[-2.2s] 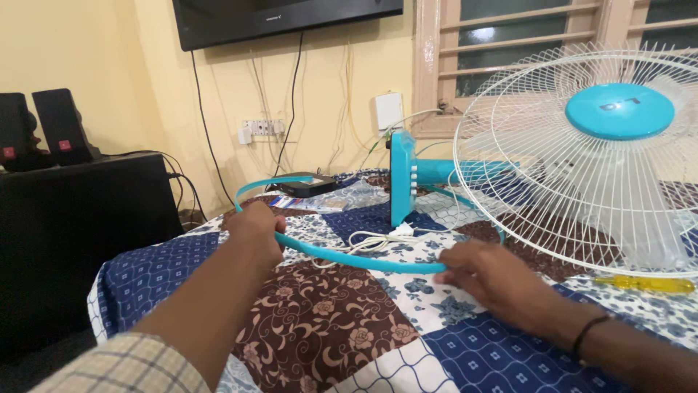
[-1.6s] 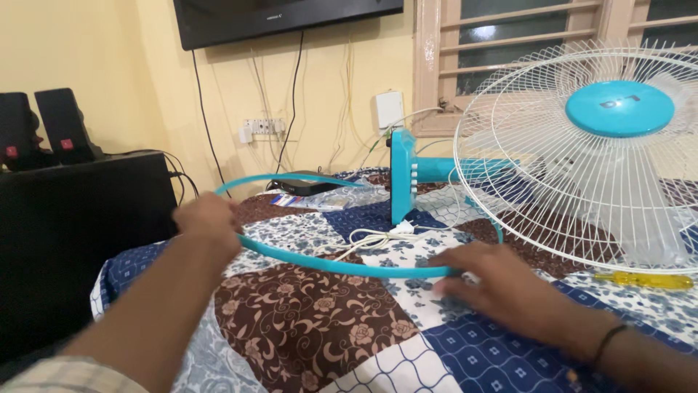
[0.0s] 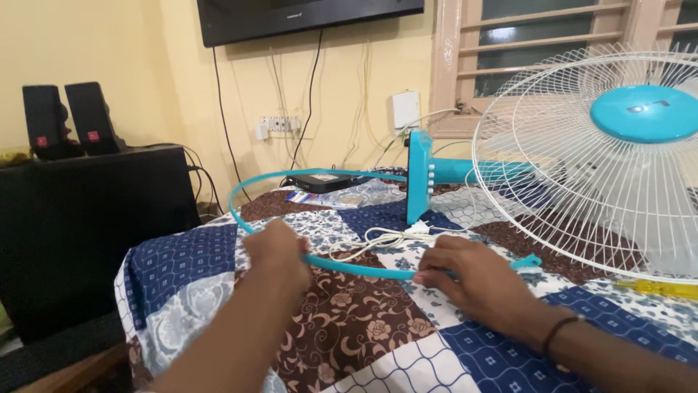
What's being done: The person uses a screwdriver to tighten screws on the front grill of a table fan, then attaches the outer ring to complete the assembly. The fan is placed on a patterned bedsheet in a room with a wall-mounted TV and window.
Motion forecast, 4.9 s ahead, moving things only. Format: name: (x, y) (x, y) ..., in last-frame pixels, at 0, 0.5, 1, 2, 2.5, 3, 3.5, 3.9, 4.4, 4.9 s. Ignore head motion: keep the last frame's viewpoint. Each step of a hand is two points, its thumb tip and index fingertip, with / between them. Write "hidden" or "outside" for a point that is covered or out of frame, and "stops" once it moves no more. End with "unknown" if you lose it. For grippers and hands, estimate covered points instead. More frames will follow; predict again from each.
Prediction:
teal plastic outer ring: (344, 269) (232, 96) (241, 60) (400, 167) (400, 177) (443, 178) (507, 238) (572, 278) (604, 309) (639, 322)
left hand: (277, 228)/(273, 234) (241, 195)/(246, 191) (236, 158)/(264, 196) (272, 188)/(284, 222) (251, 187)/(283, 209) (270, 102)/(310, 132) (354, 142)/(356, 102) (395, 168)/(402, 137) (417, 170)/(410, 154) (437, 188)/(414, 176)
right hand: (418, 280)/(424, 273) (441, 261)/(442, 260) (495, 176)/(515, 135) (511, 118)/(510, 111) (506, 105)/(508, 98) (619, 88)/(627, 75) outside outside outside outside

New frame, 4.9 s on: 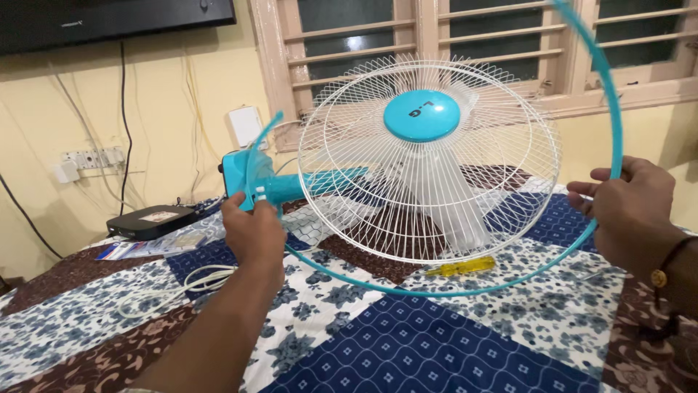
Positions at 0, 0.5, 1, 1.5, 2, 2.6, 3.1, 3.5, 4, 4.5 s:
teal plastic outer ring: (447, 294) (465, 314) (467, 301) (467, 309) (466, 320) (469, 333) (519, 253) (569, 133) (585, 77) (615, 69)
left hand: (266, 208)/(244, 198) (241, 152)/(238, 152) (239, 118)/(247, 124) (235, 107)/(225, 99) (243, 132)/(242, 118) (289, 135)/(280, 141) (271, 141)/(271, 146) (288, 161)/(285, 170) (304, 201)/(311, 204) (292, 201)/(296, 209)
right hand: (603, 184)/(604, 165) (574, 170)/(570, 146) (580, 124)/(579, 92) (576, 128)/(564, 107) (559, 130)/(543, 108) (549, 121)/(532, 100) (548, 170)/(570, 162) (559, 188)/(548, 205) (535, 188)/(519, 193) (584, 158)/(566, 164)

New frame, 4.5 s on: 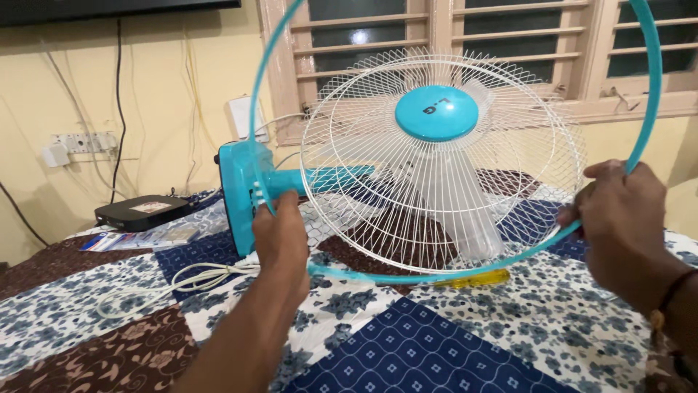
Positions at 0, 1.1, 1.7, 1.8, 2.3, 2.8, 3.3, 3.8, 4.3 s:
teal plastic outer ring: (654, 71) (522, 29) (528, 15) (524, 10) (580, 20) (511, 65) (509, 69) (522, 74) (536, 53)
left hand: (291, 199)/(295, 207) (327, 234)/(325, 240) (318, 218)/(325, 225) (326, 217)/(333, 225) (310, 230)/(297, 229) (287, 231)/(284, 226) (300, 221)/(307, 232) (296, 223)/(291, 222) (295, 219)/(289, 220)
right hand: (608, 168)/(586, 172) (583, 158)/(569, 171) (460, 204)/(450, 229) (456, 204)/(446, 223) (569, 189)/(554, 188) (639, 205)/(637, 194) (608, 208)/(597, 201) (641, 180)/(626, 184) (630, 162)/(616, 169)

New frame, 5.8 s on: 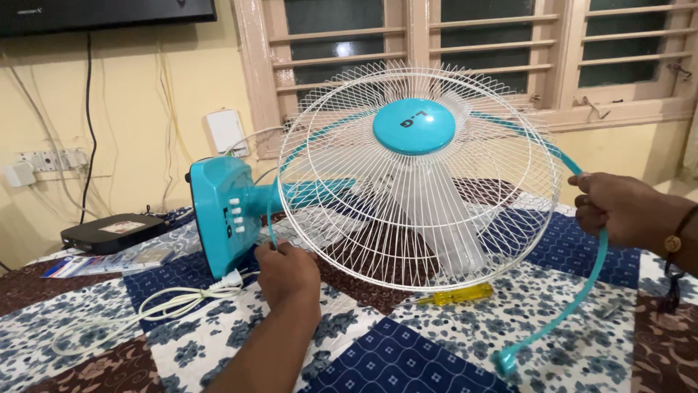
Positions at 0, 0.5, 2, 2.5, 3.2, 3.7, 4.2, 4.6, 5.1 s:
teal plastic outer ring: (491, 118) (492, 74) (506, 94) (510, 98) (516, 126) (520, 133) (520, 111) (521, 120) (527, 125)
left hand: (281, 241)/(283, 247) (283, 235)/(292, 243) (280, 203)/(282, 202) (278, 200)/(286, 200) (279, 202)/(294, 212) (278, 204)/(291, 208) (277, 199)/(282, 197) (276, 199)/(289, 203) (280, 203)/(283, 201)
right hand: (588, 183)/(570, 190) (596, 124)/(593, 133) (580, 167)/(576, 169) (577, 164)/(571, 170) (579, 193)/(577, 183) (571, 190)/(567, 182) (574, 177)/(567, 169) (572, 181)/(568, 171) (569, 184)/(563, 176)

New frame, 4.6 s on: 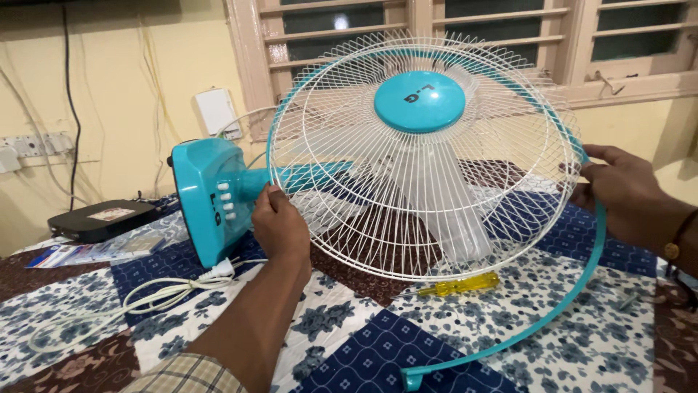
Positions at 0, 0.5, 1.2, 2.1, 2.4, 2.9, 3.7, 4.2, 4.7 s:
teal plastic outer ring: (534, 98) (540, 103) (537, 103) (536, 113) (539, 104) (540, 98) (544, 95) (548, 108) (549, 101)
white wire front grill with teal cap: (422, 154) (422, 157) (419, 153) (421, 156) (421, 154) (421, 158) (422, 156) (431, 174) (430, 169)
right hand: (586, 165)/(582, 153) (582, 168)/(575, 159) (578, 166)/(574, 156) (566, 182)/(566, 165) (570, 179)/(567, 164) (575, 176)/(573, 157) (584, 173)/(581, 158) (570, 184)/(573, 170) (573, 164)/(577, 165)

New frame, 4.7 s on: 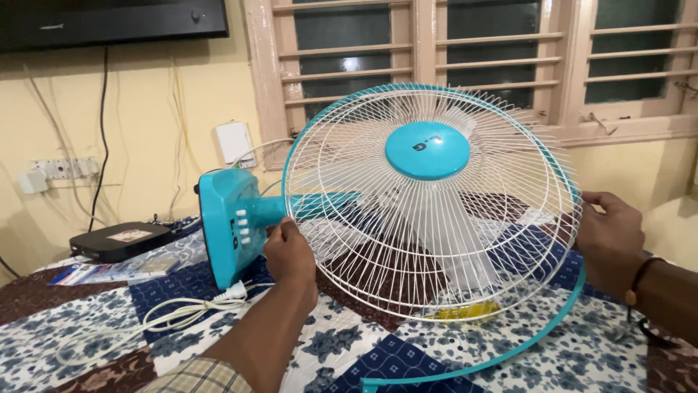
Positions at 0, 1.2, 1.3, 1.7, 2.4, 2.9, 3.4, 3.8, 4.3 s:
left hand: (286, 219)/(302, 228) (285, 217)/(303, 229) (284, 217)/(305, 233) (282, 216)/(305, 235) (281, 214)/(305, 234) (282, 214)/(292, 221) (284, 215)/(298, 228) (282, 212)/(298, 244) (305, 240)/(306, 255)
right hand: (566, 199)/(571, 199) (573, 200)/(574, 198) (574, 198)/(576, 199) (571, 191)/(570, 198) (576, 195)/(578, 200) (579, 195)/(576, 206) (578, 193)/(576, 205) (576, 197)/(569, 211) (575, 196)/(568, 213)

